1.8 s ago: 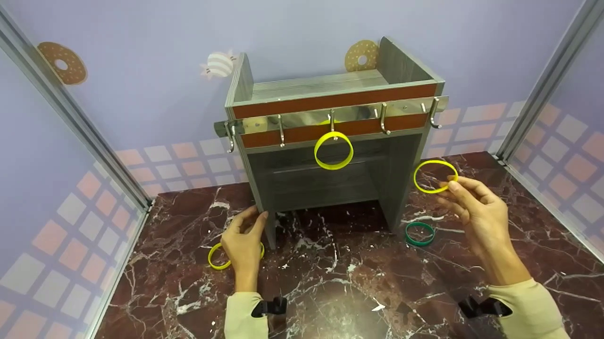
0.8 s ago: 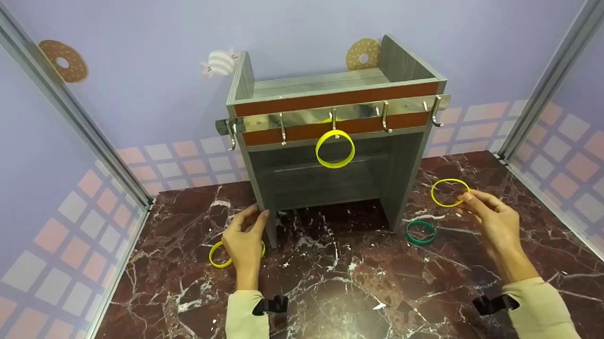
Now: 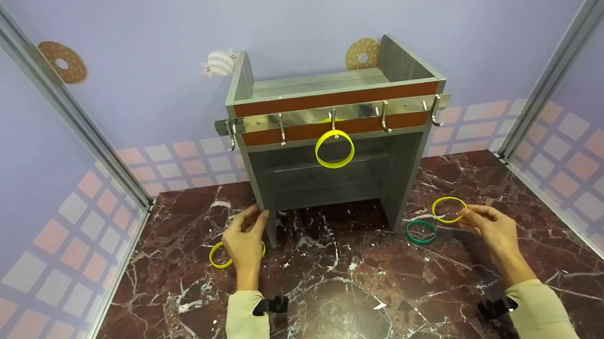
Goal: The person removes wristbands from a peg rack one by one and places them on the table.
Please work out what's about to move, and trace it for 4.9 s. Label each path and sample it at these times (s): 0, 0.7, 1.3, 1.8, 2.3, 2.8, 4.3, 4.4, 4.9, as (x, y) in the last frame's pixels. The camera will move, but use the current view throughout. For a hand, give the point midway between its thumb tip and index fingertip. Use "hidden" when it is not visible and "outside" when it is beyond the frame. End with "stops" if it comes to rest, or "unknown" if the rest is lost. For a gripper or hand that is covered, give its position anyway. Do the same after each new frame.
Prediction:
yellow wristband: (449, 209) (447, 221) (446, 225) stops
right hand: (459, 204) (454, 215) (451, 222) (455, 223) (454, 209) (439, 198) (381, 181) (377, 179) (358, 169)

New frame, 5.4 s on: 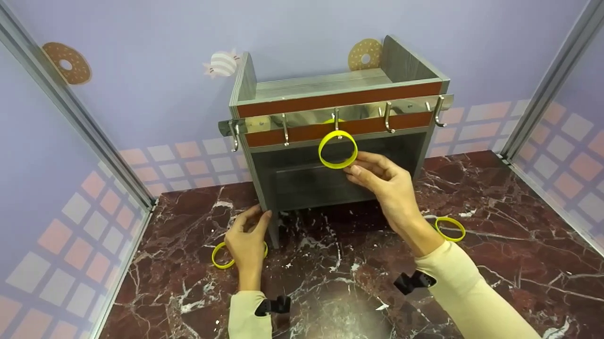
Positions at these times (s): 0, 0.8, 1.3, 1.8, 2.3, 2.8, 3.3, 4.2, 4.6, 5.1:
yellow wristband: (338, 150) (335, 151) (338, 149) (343, 150) (354, 154) (364, 160) (378, 164) (405, 171) (420, 172) (442, 176)
right hand: (350, 160) (349, 153) (353, 148) (359, 148) (369, 152) (378, 158) (391, 163) (417, 170) (433, 172) (455, 177)

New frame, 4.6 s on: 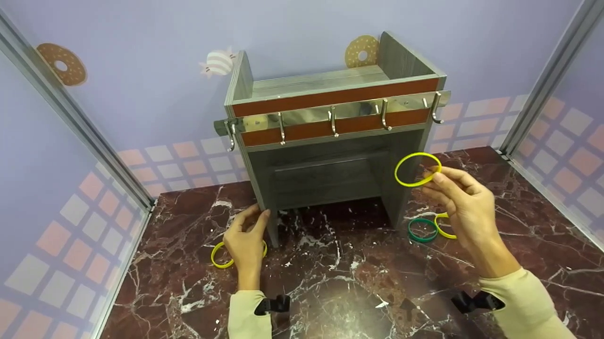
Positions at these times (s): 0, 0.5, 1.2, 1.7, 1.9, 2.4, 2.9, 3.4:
yellow wristband: (418, 169) (440, 173) (466, 173) (473, 183) (475, 188) (478, 200) (476, 213) (476, 219)
right hand: (431, 169) (453, 173) (477, 175) (484, 184) (485, 188) (486, 199) (486, 210) (481, 217)

